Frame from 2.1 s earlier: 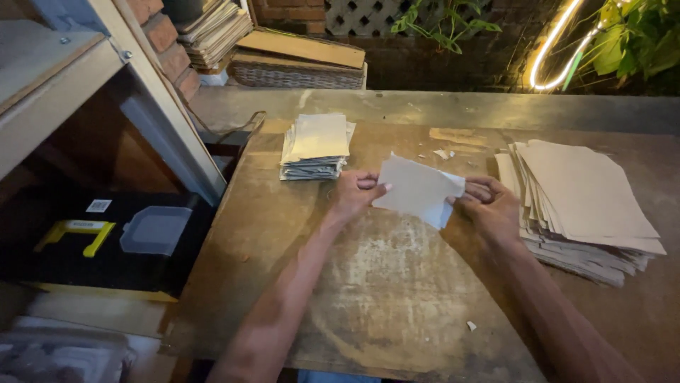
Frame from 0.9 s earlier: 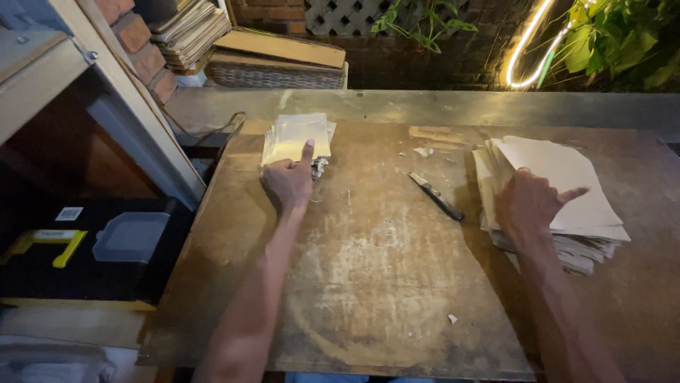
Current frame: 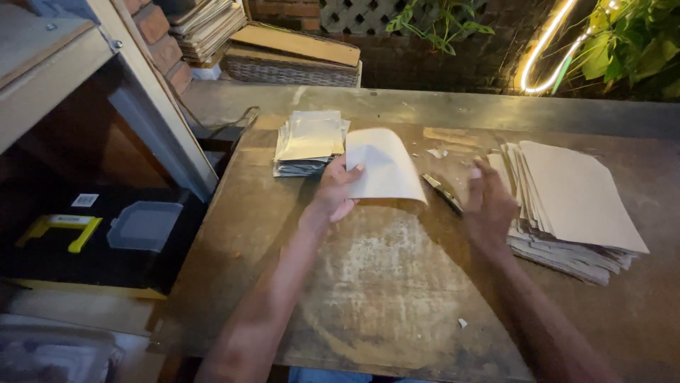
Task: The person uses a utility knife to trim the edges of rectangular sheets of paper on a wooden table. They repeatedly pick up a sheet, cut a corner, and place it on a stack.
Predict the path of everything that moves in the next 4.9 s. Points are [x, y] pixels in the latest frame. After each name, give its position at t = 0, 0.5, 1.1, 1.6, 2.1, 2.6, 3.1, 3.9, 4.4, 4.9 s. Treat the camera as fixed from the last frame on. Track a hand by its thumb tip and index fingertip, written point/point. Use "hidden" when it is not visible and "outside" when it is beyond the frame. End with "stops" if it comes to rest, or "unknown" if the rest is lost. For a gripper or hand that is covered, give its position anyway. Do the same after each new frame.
rectangular beige paper sheet: [382, 167] [414, 189] [428, 210] [435, 203] [434, 199] [437, 199] [425, 223] [422, 224] [426, 222] [433, 217]
left hand: [365, 166]/[369, 153] [375, 182]/[379, 166] [417, 191]/[425, 215] [446, 222]/[404, 159] [447, 216]/[413, 184] [441, 220]/[415, 184] [406, 181]/[407, 190] [400, 178]/[398, 195] [405, 180]/[397, 200] [415, 192]/[402, 212]
right hand: [475, 173]/[474, 165] [482, 173]/[450, 170] [447, 181]/[442, 187] [440, 187]/[439, 181] [464, 182]/[449, 200] [476, 180]/[451, 202] [466, 194]/[451, 210] [467, 194]/[451, 216] [473, 193]/[458, 214] [488, 191]/[468, 209]

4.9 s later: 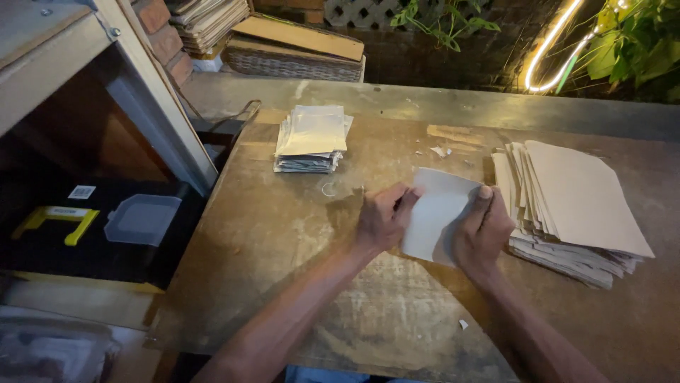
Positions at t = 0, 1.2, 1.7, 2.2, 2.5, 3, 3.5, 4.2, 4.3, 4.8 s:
rectangular beige paper sheet: [440, 216] [467, 202] [464, 194] [408, 199] [396, 212] [396, 215] [388, 204] stops
black utility knife: [435, 176] [435, 176] [435, 176] [435, 176] [435, 176] [450, 187] [450, 220] [436, 214] [431, 213] [429, 209]
left hand: [421, 190]/[407, 210] [436, 222]/[430, 232] [418, 223]/[426, 201] [375, 166]/[369, 155] [378, 174]/[379, 174] [413, 254]/[406, 178] [404, 227]/[385, 173] [403, 207]/[385, 169] [402, 212]/[369, 171] [413, 222]/[365, 178]
right hand: [496, 190]/[475, 208] [527, 174]/[505, 194] [524, 170]/[504, 188] [445, 224]/[445, 244] [416, 235]/[419, 261] [461, 206]/[463, 194] [447, 227]/[446, 221] [424, 226]/[438, 221] [437, 238]/[440, 228] [425, 221]/[436, 215]

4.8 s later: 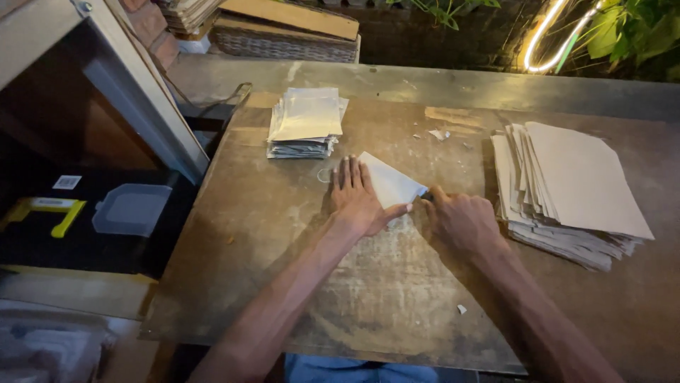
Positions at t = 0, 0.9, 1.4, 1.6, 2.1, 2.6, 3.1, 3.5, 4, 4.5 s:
black utility knife: [428, 196] [426, 195] [430, 194] [428, 195] [427, 190] [425, 185] [417, 179] [411, 174] hidden hidden
right hand: [424, 208]/[436, 202] [416, 206]/[428, 205] [423, 204]/[433, 203] [419, 205]/[429, 203] [420, 199]/[432, 201] [418, 193]/[428, 195] [423, 190]/[423, 186] [417, 189]/[419, 182] [418, 191]/[402, 172] [402, 187]/[403, 174]

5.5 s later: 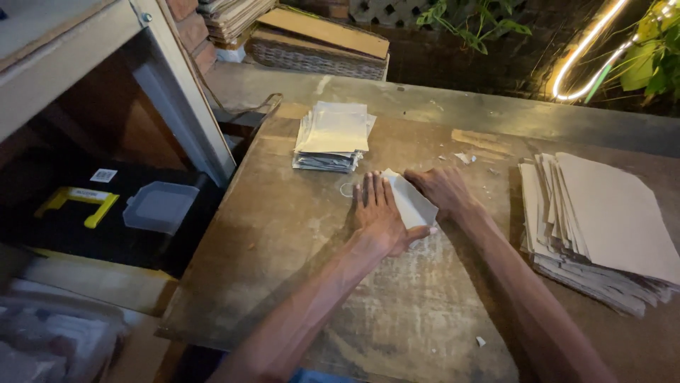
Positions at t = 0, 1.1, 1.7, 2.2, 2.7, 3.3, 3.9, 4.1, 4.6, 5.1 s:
rectangular beige paper sheet: [405, 205] [405, 204] [431, 196] [419, 194] [416, 197] [436, 178] [441, 192] [445, 190] [354, 100] [344, 131]
left hand: [434, 232]/[385, 179] [428, 235]/[386, 179] [418, 184]/[394, 157] [391, 179]/[390, 172] [392, 180]/[392, 177] [396, 170]/[400, 179] [415, 188]/[409, 174] [417, 193]/[411, 185] [346, 136]/[344, 137] [341, 145]/[339, 146]
right hand: [414, 180]/[403, 175] [422, 217]/[444, 209] [455, 201]/[468, 190] [480, 175]/[481, 171] [436, 226]/[430, 217] [473, 184]/[474, 172] [459, 211]/[463, 176] [460, 202]/[470, 204] [496, 182]/[502, 171] [553, 211]/[575, 190]

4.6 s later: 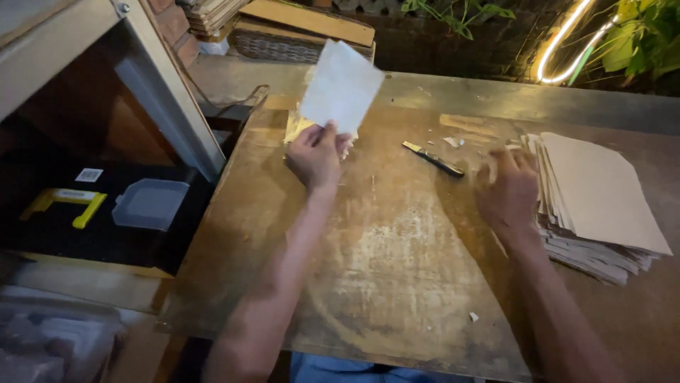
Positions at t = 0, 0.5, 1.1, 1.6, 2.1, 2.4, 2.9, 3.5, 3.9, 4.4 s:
rectangular beige paper sheet: [340, 88] [332, 121] stops
rectangular beige paper sheet: [600, 190] [597, 189] [535, 151] [399, 163] [424, 167] [440, 167] [454, 163] [424, 181] [435, 190] [436, 193]
left hand: [334, 125]/[332, 127] [329, 134]/[327, 136] [395, 144]/[401, 165] [384, 157]/[395, 153] [394, 158]/[403, 155] [448, 195]/[414, 133] [451, 213]/[424, 140] [415, 164]/[403, 167] [430, 175]/[413, 167] [435, 177]/[420, 173]
right hand: [484, 165]/[489, 154] [540, 191]/[560, 170] [514, 152]/[516, 161] [443, 173]/[447, 158] [501, 150]/[474, 141] [463, 161]/[453, 149] [457, 163]/[451, 181] [445, 166]/[442, 176] [464, 166]/[454, 171] [466, 166]/[456, 180]

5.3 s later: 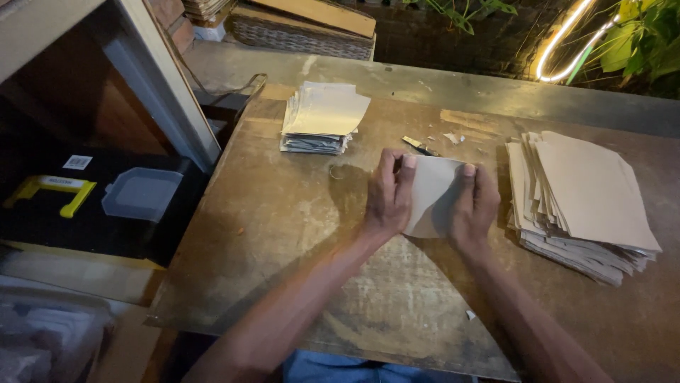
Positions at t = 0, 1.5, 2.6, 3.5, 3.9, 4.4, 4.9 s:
rectangular beige paper sheet: [433, 196] [444, 188] [464, 182] [463, 183] [457, 185] [447, 192] [436, 194]
left hand: [410, 160]/[410, 165] [422, 159]/[412, 181] [432, 170]/[418, 186] [430, 163]/[428, 177] [428, 164]/[426, 173] [407, 143]/[413, 153] [410, 145]/[412, 150]
right hand: [472, 165]/[455, 184] [499, 165]/[478, 183] [523, 157]/[502, 178] [525, 155]/[499, 172] [514, 154]/[490, 173] [499, 156]/[476, 175] [489, 160]/[470, 182]

